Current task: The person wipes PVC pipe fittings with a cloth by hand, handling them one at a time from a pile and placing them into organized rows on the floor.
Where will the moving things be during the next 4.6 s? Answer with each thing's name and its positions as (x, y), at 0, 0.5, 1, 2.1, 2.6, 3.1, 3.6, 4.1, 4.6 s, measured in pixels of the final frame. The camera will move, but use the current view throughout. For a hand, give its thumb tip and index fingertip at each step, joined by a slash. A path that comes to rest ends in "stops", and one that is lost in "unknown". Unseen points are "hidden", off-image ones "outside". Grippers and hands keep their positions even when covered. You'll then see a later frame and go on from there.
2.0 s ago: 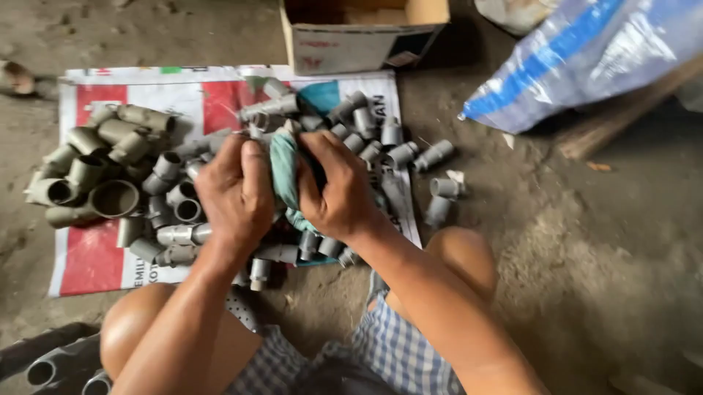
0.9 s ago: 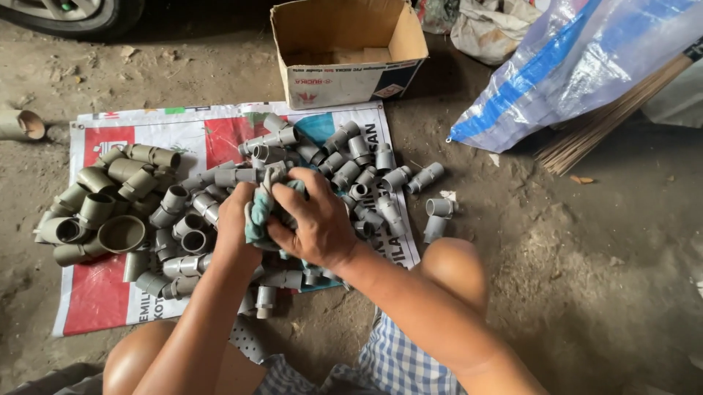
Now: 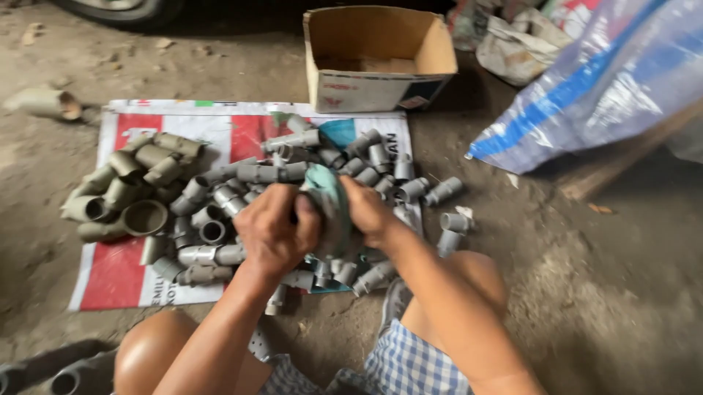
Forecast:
teal and grey cloth rag: (330, 208) (394, 189) (326, 242) (326, 238) (320, 238) (339, 238) (334, 236) (336, 233) (325, 239)
grey threaded PVC adapter: (309, 204) (298, 184) (325, 199) (321, 201) (329, 200) (320, 191) (317, 191) (323, 199) (321, 203)
left hand: (301, 196)/(298, 207) (248, 168)/(266, 169) (285, 175)/(301, 191) (288, 171)/(303, 196) (294, 171)/(310, 190) (317, 199)/(299, 172) (309, 198)/(299, 175) (289, 173)/(303, 186) (286, 176)/(312, 186)
right hand: (335, 188)/(322, 191) (353, 179)/(351, 189) (320, 239)/(325, 244) (323, 238)/(325, 232) (317, 244)/(330, 252) (329, 213)/(322, 209) (325, 220)/(324, 224) (333, 234)/(341, 241) (325, 228)/(336, 234)

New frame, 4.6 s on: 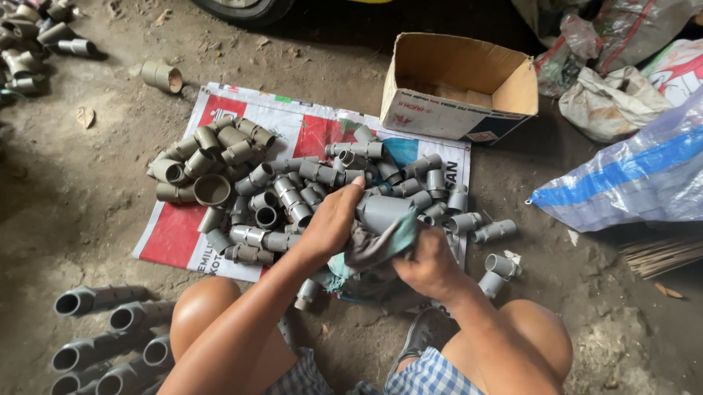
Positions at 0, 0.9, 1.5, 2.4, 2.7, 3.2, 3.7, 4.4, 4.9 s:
teal and grey cloth rag: (380, 248) (400, 237) (416, 223) (404, 223) (415, 232) (410, 257) (368, 278) (450, 220) (381, 264)
grey threaded PVC adapter: (382, 213) (393, 210) (366, 182) (382, 247) (377, 241) (376, 225) (394, 238) (382, 211) (381, 221)
left hand: (358, 181)/(375, 195) (360, 186)/(368, 211) (345, 168)/(360, 194) (378, 208)/(380, 233) (375, 192)/(389, 211) (370, 182)/(392, 200) (372, 200)/(381, 210) (388, 215)/(377, 184) (378, 204)/(377, 191)
right hand: (383, 238)/(392, 246) (386, 232)/(404, 239) (421, 223)/(415, 216) (365, 265)/(388, 220) (368, 253)/(398, 225) (372, 252)/(402, 237) (365, 268)/(365, 249) (499, 190)/(453, 170) (383, 245)/(396, 245)

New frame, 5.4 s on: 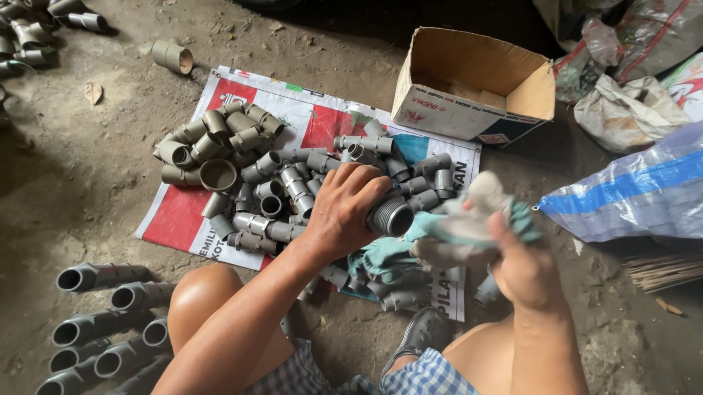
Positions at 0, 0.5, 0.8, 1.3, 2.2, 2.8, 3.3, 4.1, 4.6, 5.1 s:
teal and grey cloth rag: (456, 233) (390, 278) (400, 288) (413, 267) (394, 248) (402, 263) (429, 242) (402, 265) (397, 251) (412, 252)
grey threaded PVC adapter: (387, 214) (400, 230) (413, 230) (389, 207) (422, 247) (415, 265) (386, 213) (396, 216) (389, 209) (390, 217)
left hand: (389, 208)/(392, 188) (402, 209)/(407, 202) (412, 214)/(420, 201) (403, 208)/(408, 184) (438, 284)/(435, 211) (427, 278)/(431, 232) (396, 228)/(373, 176) (389, 194)/(388, 217) (398, 197)/(382, 191) (402, 217)/(382, 200)
right hand: (474, 209)/(462, 198) (403, 263)/(394, 265) (426, 269)/(428, 280) (456, 235)/(441, 261) (416, 259)/(429, 216) (434, 221)/(417, 208) (449, 215)/(429, 208) (403, 229)/(406, 236) (412, 221)/(407, 226) (458, 197)/(448, 211)

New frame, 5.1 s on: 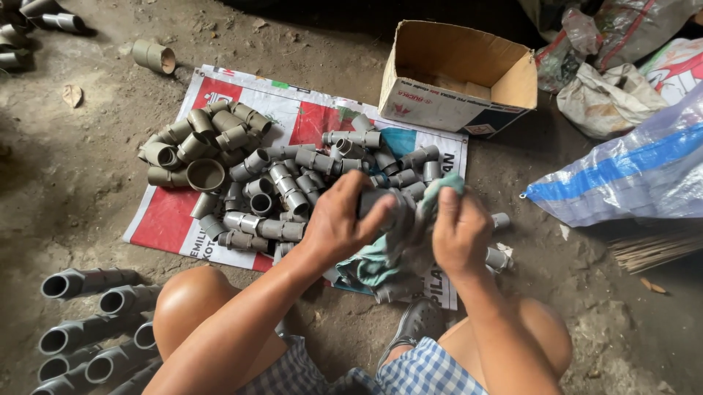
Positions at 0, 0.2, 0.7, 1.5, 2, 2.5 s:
teal and grey cloth rag: (401, 241) (385, 230) (388, 227) (368, 241) (374, 241) (426, 213)
grey threaded PVC adapter: (379, 207) (374, 202) (377, 201) (368, 197) (382, 198) (388, 192)
left hand: (390, 207)/(370, 191) (382, 195)/(371, 192) (388, 195)/(375, 195) (361, 176)/(359, 183) (364, 165)/(368, 185) (375, 168)/(378, 173)
right hand: (444, 185)/(435, 199) (395, 216)/(399, 203) (405, 190)/(404, 220) (384, 220)/(386, 213) (385, 232)/(400, 236) (436, 183)/(433, 188)

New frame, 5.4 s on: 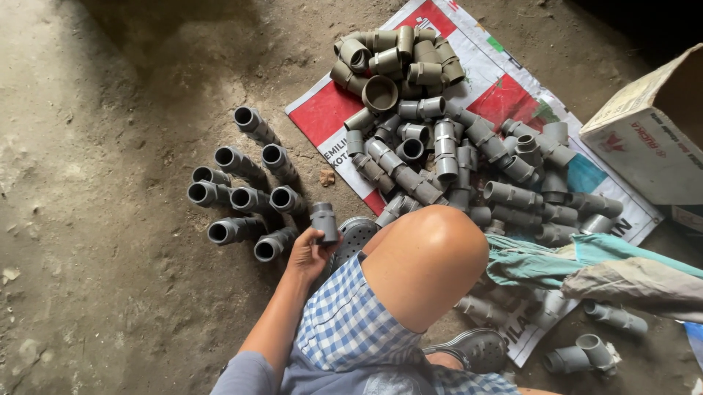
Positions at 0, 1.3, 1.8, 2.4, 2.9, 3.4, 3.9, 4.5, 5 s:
left hand: (324, 232)/(323, 227) (341, 253)/(323, 222) (415, 117)/(412, 124) (451, 257)/(444, 247) (402, 265)/(387, 241) (420, 265)/(418, 255) (425, 261)/(415, 253) (499, 233)/(496, 228) (530, 200)/(547, 190)

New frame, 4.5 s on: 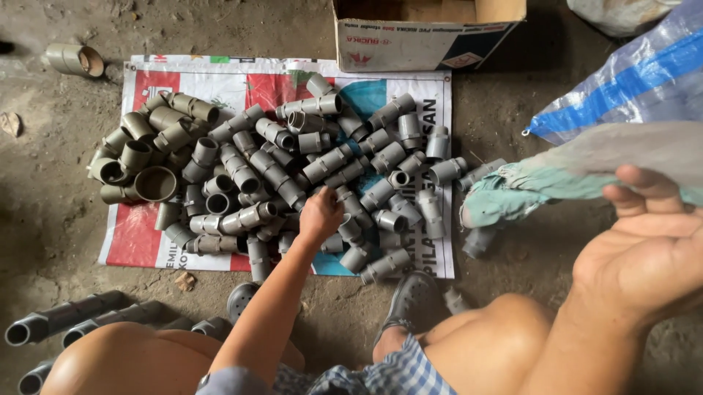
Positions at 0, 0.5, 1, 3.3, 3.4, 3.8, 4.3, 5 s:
teal and grey cloth rag: (588, 170) (556, 166) (557, 147) hidden hidden hidden (316, 231) (268, 214)
grey threaded PVC adapter: hidden hidden hidden (121, 352) (121, 352) (93, 352) (294, 182) (288, 188)
left hand: (338, 205)/(334, 202) (358, 146)/(360, 128) (332, 149)/(329, 133) (73, 379)/(77, 365) (76, 379)/(81, 363) outside/(32, 377) (241, 205)/(261, 187) (242, 171)/(259, 191)
right hand: outside/(696, 183) (667, 219)/(587, 206) (658, 158)/(593, 217) unknown

